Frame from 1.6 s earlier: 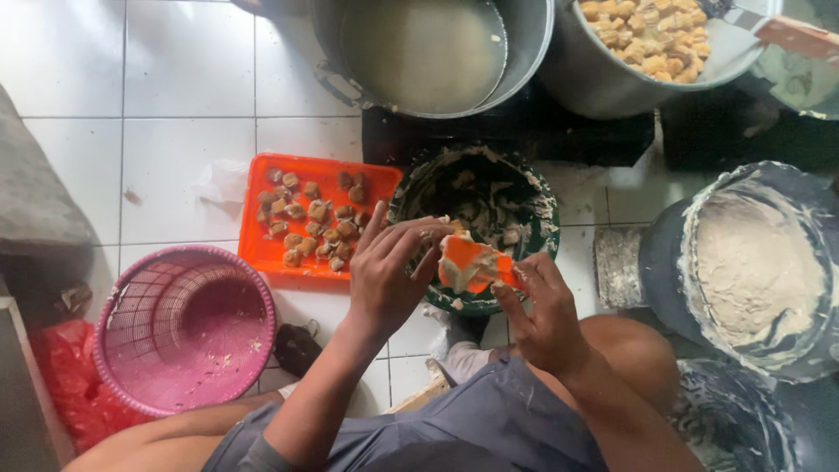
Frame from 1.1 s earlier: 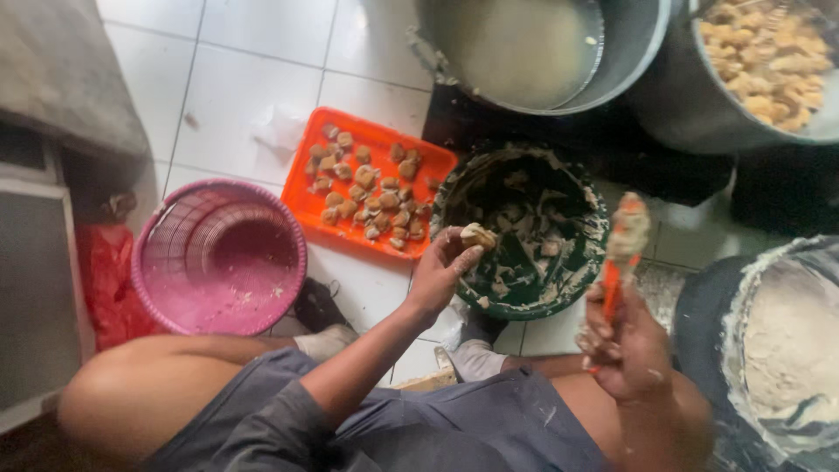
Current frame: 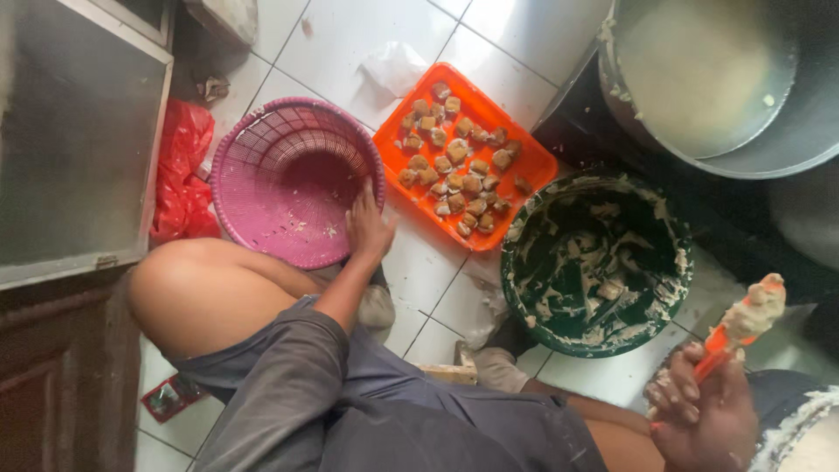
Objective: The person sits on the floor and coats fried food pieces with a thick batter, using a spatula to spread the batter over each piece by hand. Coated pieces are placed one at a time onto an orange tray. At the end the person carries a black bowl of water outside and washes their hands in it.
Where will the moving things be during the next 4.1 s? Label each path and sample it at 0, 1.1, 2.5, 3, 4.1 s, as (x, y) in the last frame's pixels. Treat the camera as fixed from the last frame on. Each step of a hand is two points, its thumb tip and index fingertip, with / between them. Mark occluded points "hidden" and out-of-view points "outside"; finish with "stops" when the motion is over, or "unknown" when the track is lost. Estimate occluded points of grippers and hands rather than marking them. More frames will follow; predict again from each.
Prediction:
orange spatula: (734, 334) (741, 341) (729, 364) (724, 375) (794, 444)
pink plastic basket: (298, 182) (315, 87) outside (488, 26) (488, 26)
left hand: (388, 210)/(366, 180) (368, 166)/(371, 154) (382, 80)/(388, 80) (437, 79)/(445, 21) (507, 200)/(517, 190)
right hand: (739, 352)/(692, 363) (743, 371)/(696, 364) (734, 392)/(687, 381) (730, 404)/(684, 392) outside/(734, 455)

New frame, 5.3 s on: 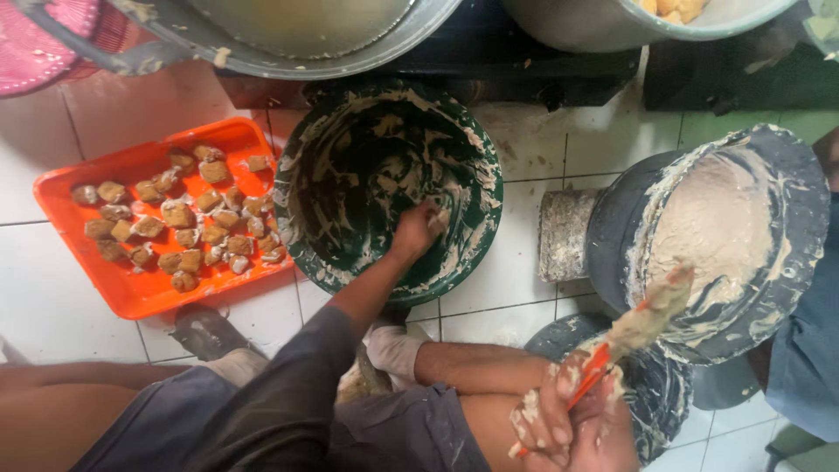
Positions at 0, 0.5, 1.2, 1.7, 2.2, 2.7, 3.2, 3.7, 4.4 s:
orange spatula: (616, 344) (522, 236) (400, 195) (326, 208) (380, 202) (460, 215) (425, 234) (403, 255) (426, 260)
fried food piece: (437, 214) (258, 219) (276, 201) (285, 204) (355, 233) (414, 277) (384, 305) (338, 241) (359, 273)
left hand: (444, 222)/(437, 210) (261, 213)/(265, 210) (278, 209)/(269, 197) (290, 212)/(277, 206) (355, 241)/(344, 226) (397, 311)/(386, 281) (369, 321)/(359, 280) (328, 248)/(344, 238) (338, 343)/(327, 232)
right hand: (621, 370)/(571, 387) (519, 253)/(500, 243) (384, 201)/(388, 197) (314, 190)/(311, 205) (372, 242)/(376, 236) (433, 280)/(441, 252) (399, 312)/(404, 286) (416, 295)/(398, 294) (446, 300)/(455, 275)

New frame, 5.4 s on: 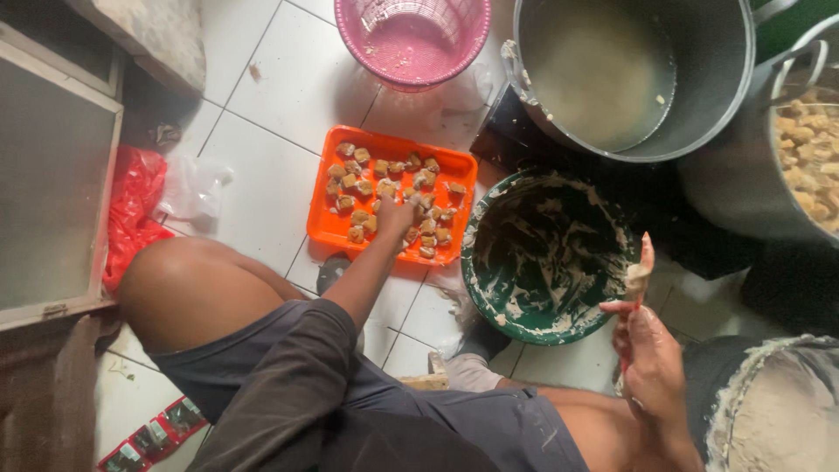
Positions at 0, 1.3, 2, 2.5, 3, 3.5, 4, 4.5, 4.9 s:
orange spatula: (638, 288) (533, 326) (534, 314) (489, 275) (565, 293) (485, 274) (511, 327) (479, 284) (576, 292)
left hand: (419, 193)/(398, 191) (469, 306)/(463, 300) (472, 309)/(467, 299) (467, 284)/(470, 278) (454, 275)/(450, 258) (454, 271)/(457, 253) (460, 298)/(461, 292) (464, 300)/(462, 294) (440, 276)/(435, 265)
right hand: (634, 311)/(606, 306) (536, 346)/(541, 348) (531, 328)/(533, 328) (474, 264)/(477, 288) (549, 289)/(549, 298) (473, 270)/(476, 286) (504, 341)/(507, 348) (476, 286)/(474, 305) (593, 312)/(578, 332)

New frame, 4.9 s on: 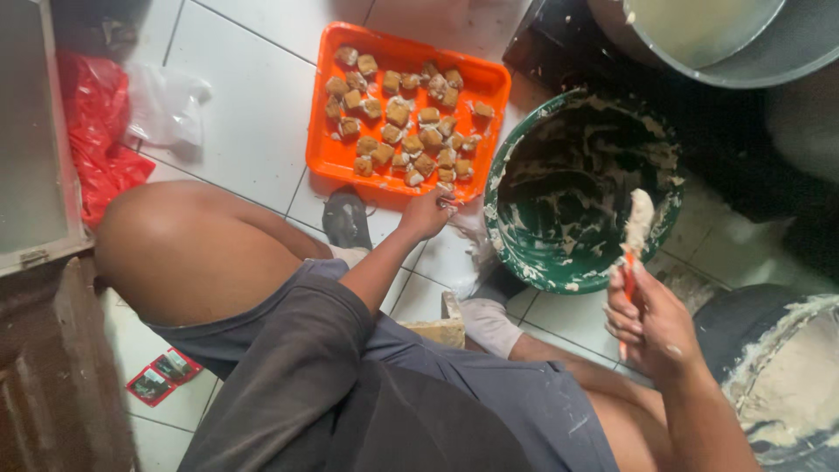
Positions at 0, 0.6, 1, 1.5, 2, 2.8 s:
orange spatula: (633, 249) (675, 286) (695, 296) (659, 280) (556, 245) (539, 262)
left hand: (459, 209)/(453, 195) (456, 300)/(439, 286) (462, 211)/(458, 202) (411, 251)/(410, 231) (427, 252)/(429, 232) (487, 198)/(500, 175)
right hand: (640, 265)/(619, 286) (659, 300)/(629, 308) (667, 307)/(641, 307) (644, 289)/(618, 278) (546, 242)/(541, 233) (768, 349)/(776, 329)

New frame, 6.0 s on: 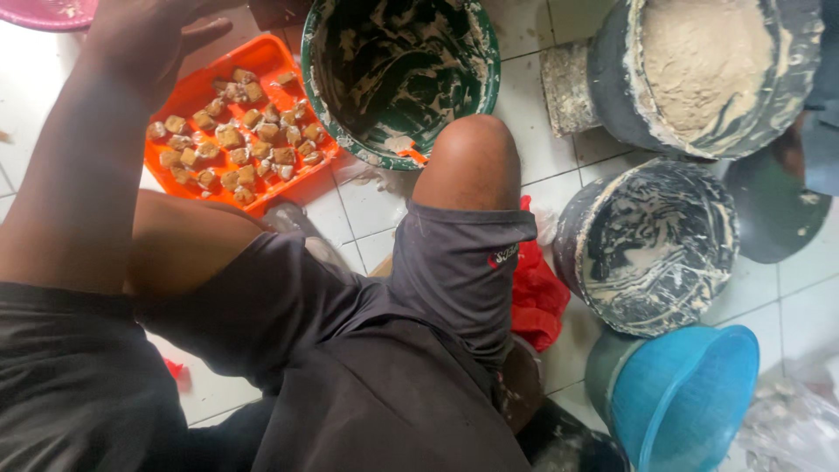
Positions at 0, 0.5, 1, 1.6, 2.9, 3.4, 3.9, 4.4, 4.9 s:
black bowl: (566, 443) (555, 408) (555, 322) (553, 269) (674, 78) (389, 60) (288, 223) (299, 207) (347, 180)
left hand: outside outside (183, 3)/outside (315, 59)/(324, 39) (614, 4)/outside (267, 59)/(249, 64) (219, 242)/(215, 259) (227, 241)/(226, 251) (256, 203)/(257, 216)
right hand: (557, 393)/(558, 396) (515, 409)/(523, 411) (506, 370)/(520, 362) (548, 318)/(551, 316) (750, 142)/(783, 106) (531, 53)/(536, 23) (367, 187)/(361, 177) (397, 164)/(386, 155) (444, 157)/(429, 137)

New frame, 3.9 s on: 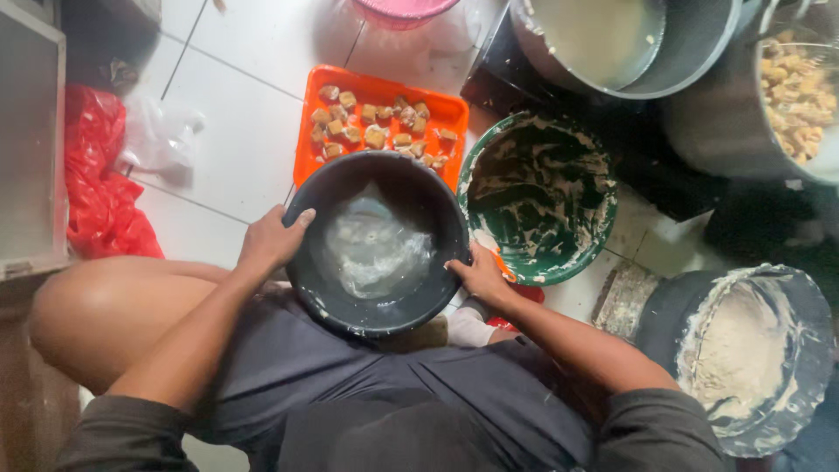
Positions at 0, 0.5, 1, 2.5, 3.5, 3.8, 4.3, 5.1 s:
pink plastic basket: (404, 10) (404, 10) (404, 10) hidden hidden hidden hidden (317, 40)
black bowl: (378, 244) (415, 249) (471, 262) outside outside outside outside outside
left hand: (312, 213)/(290, 220) (343, 230)/(324, 231) (394, 224)/(375, 228) outside outside outside outside outside
right hand: (450, 263)/(449, 252) (499, 273)/(494, 260) (541, 298)/(539, 275) outside outside/(442, 2) outside outside outside

